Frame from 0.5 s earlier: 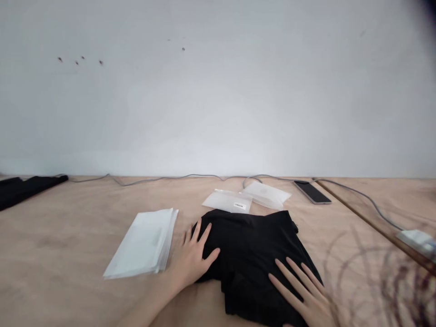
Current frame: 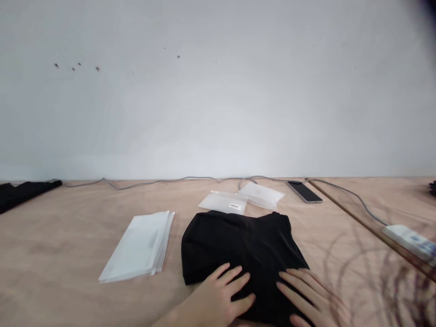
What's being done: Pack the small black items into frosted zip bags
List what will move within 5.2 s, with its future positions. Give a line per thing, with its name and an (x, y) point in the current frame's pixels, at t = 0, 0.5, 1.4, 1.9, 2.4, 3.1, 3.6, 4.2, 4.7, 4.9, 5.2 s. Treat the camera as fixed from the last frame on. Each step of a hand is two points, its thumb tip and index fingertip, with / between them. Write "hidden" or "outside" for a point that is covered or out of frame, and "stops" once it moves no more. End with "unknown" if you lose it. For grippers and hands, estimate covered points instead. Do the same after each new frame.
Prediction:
left hand: outside/(260, 302) (254, 251)/(253, 228) (224, 218)/(221, 209) stops
right hand: (292, 316)/(273, 287) (258, 229)/(255, 218) (258, 228)/(259, 213) stops

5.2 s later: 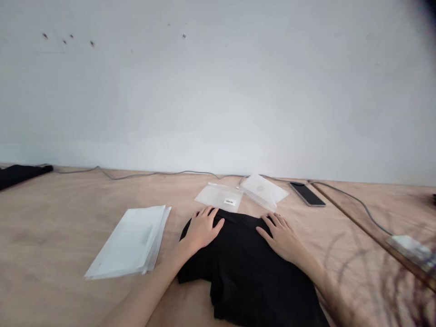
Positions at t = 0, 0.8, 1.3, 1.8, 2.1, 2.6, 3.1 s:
frosted zip bag: (262, 192) (262, 192) (261, 191) (261, 194) (261, 185) (217, 196) (218, 198)
right hand: (259, 228)/(261, 217) (260, 227)/(262, 216) (262, 203)/(266, 194) (261, 212)/(263, 204) (276, 186)/(272, 184) (229, 187)/(230, 182) (226, 191)/(228, 188)

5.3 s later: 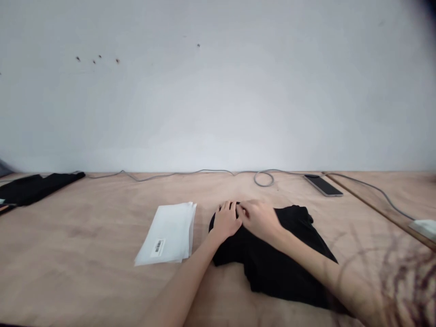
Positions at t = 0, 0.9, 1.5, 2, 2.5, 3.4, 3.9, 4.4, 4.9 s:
black T-shirt: (274, 254) (273, 251) (283, 249) (280, 251) (282, 254) (274, 239) (280, 238) (283, 218) (259, 240)
left hand: (242, 216)/(238, 206) (215, 210)/(211, 217) (279, 195)/(280, 197) (250, 276)/(261, 269) (253, 256)/(256, 261) (285, 254)/(275, 224) (284, 249)/(278, 226) (277, 196)/(278, 196) (263, 222)/(260, 219)
right hand: (236, 211)/(238, 206) (300, 202)/(295, 202) (303, 200)/(298, 199) (335, 318)/(319, 278) (354, 289)/(339, 270) (281, 246)/(274, 223) (307, 247)/(293, 238) (323, 218)/(299, 190) (273, 214)/(267, 224)

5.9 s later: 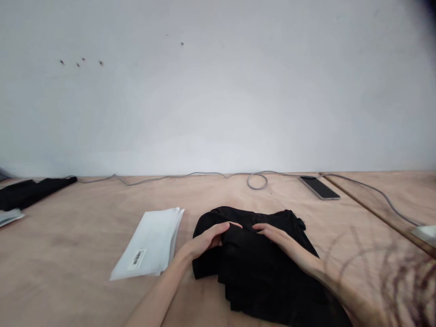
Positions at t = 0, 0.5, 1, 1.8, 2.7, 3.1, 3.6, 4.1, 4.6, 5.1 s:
black T-shirt: (247, 250) (247, 232) (245, 249) (261, 236) (273, 232) (282, 224) (265, 239) (268, 237) (269, 230) (270, 237)
frosted zip bag: (144, 247) (144, 247) (144, 247) (144, 247) (145, 241) (198, 223) (227, 227) (239, 222) (249, 221) (261, 239)
left hand: (227, 222)/(242, 227) (239, 237)/(245, 229) (233, 267)/(239, 253) (246, 243)/(241, 246) (164, 235)/(164, 241) (203, 227)/(203, 231) (240, 226)/(240, 231) (252, 240)/(256, 237) (260, 260)/(270, 249) (254, 243)/(252, 229)
right hand: (265, 232)/(254, 230) (263, 237)/(259, 230) (255, 254)/(250, 253) (290, 215)/(266, 217) (268, 229)/(263, 221) (281, 223)/(271, 219) (261, 237)/(253, 229) (264, 230)/(259, 230) (267, 235)/(264, 227) (274, 236)/(271, 227)

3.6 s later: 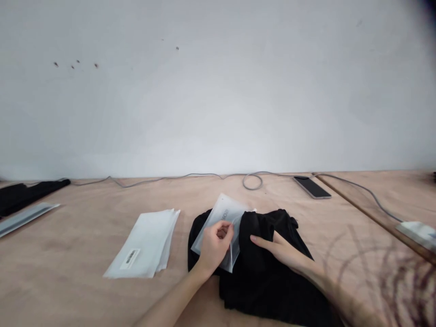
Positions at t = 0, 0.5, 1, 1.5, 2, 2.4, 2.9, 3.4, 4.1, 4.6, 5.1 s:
black T-shirt: (256, 238) (259, 236) (260, 229) (262, 236) (254, 252) (237, 229) (244, 258) (249, 252) (255, 295) (262, 304) (258, 306)
frosted zip bag: (219, 227) (231, 222) (240, 221) (250, 238) (258, 251) (238, 229) (248, 257) (250, 251) (259, 289) (266, 296) (264, 297)
left hand: (233, 226)/(233, 231) (244, 239)/(248, 237) (251, 259)/(261, 247) (245, 242)/(244, 229) (255, 262)/(254, 244) (240, 235)/(241, 226) (204, 210)/(227, 220) (229, 221)/(232, 227) (244, 234)/(245, 252) (251, 247)/(251, 258) (248, 248)/(245, 260)
right hand: (252, 236)/(246, 229) (255, 230)/(251, 229) (258, 234)/(255, 226) (265, 235)/(262, 226) (254, 237)/(251, 229) (258, 230)/(250, 219) (262, 228)/(263, 237) (265, 226)/(267, 230) (252, 231)/(245, 234) (247, 242)/(246, 248) (246, 244)/(251, 256)

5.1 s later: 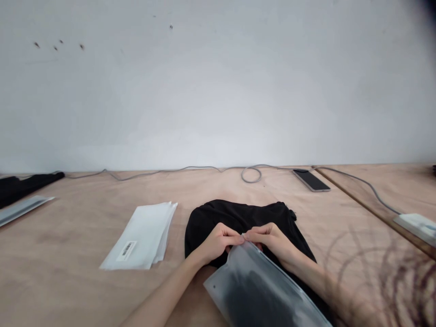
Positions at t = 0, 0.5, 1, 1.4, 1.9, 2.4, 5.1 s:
black T-shirt: (255, 296) (235, 264) (218, 240) (226, 240) (227, 219) (219, 188) (211, 190)
black T-shirt: (245, 215) (245, 215) (245, 215) (245, 215) (245, 215) (245, 215) (260, 260)
frosted zip bag: (262, 289) (239, 264) (220, 240) (226, 238) (226, 216) (217, 186) (209, 190)
left hand: (247, 240)/(243, 252) (224, 215)/(224, 223) (202, 201)/(200, 209) (209, 218)/(209, 210) (207, 209)/(208, 204) (208, 203)/(205, 193) (221, 266)/(228, 260)
right hand: (245, 236)/(249, 248) (248, 234)/(256, 247) (254, 225)/(258, 234) (257, 215)/(262, 230) (250, 229)/(251, 233) (257, 217)/(253, 215) (318, 291)/(306, 267)

